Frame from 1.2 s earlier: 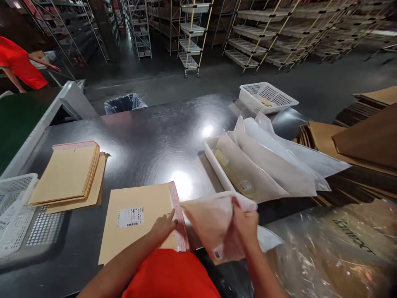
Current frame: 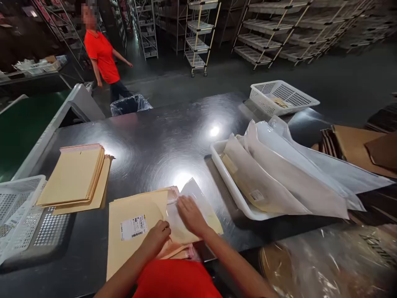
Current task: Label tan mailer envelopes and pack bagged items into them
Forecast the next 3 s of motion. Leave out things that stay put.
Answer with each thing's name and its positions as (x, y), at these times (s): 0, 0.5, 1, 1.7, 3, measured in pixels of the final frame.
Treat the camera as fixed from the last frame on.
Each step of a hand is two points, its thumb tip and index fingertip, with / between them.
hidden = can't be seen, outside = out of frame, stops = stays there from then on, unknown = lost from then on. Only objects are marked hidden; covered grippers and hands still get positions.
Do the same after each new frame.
tan mailer envelope with label: (144, 228) (166, 227) (146, 226) (145, 228) (143, 228)
peel-off adhesive liner strip: hidden hidden hidden (203, 221) (197, 201)
left hand: (169, 234)/(170, 238) (193, 242)/(195, 244) (171, 228)/(167, 208) stops

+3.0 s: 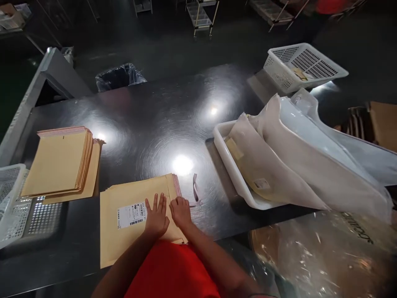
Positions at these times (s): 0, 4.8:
frosted bag with tan item: (264, 170) (158, 204)
right hand: (171, 201)/(172, 204) (221, 259)/(211, 256)

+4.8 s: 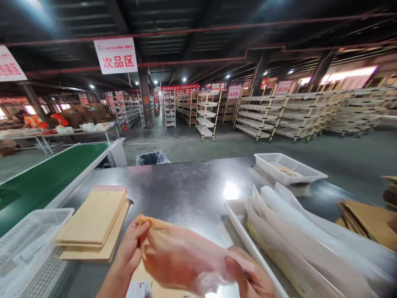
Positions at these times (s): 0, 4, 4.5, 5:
peel-off adhesive liner strip: hidden hidden (201, 290) (308, 276)

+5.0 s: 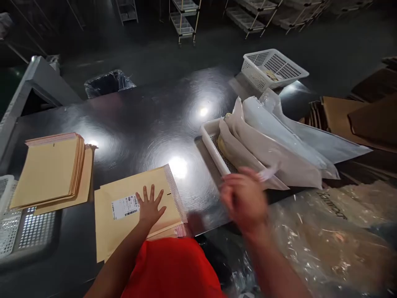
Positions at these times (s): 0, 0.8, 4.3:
frosted bag with tan item: (245, 156) (245, 156) (169, 190)
peel-off adhesive liner strip: (267, 174) (183, 181) hidden
left hand: (163, 205)/(162, 189) (163, 205)/(159, 188) (124, 165)/(138, 162)
right hand: (208, 184)/(208, 188) (163, 193)/(164, 195) (209, 186)/(206, 170)

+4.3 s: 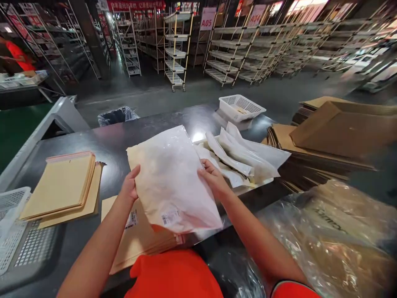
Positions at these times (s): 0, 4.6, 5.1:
frosted bag with tan item: (172, 180) (187, 217) hidden
tan mailer envelope with label: (136, 236) (139, 219) (153, 216)
left hand: (141, 165)/(150, 164) (165, 231)/(167, 232) (182, 233)/(182, 230)
right hand: (198, 168)/(196, 164) (178, 196)/(175, 194) (173, 206)/(171, 201)

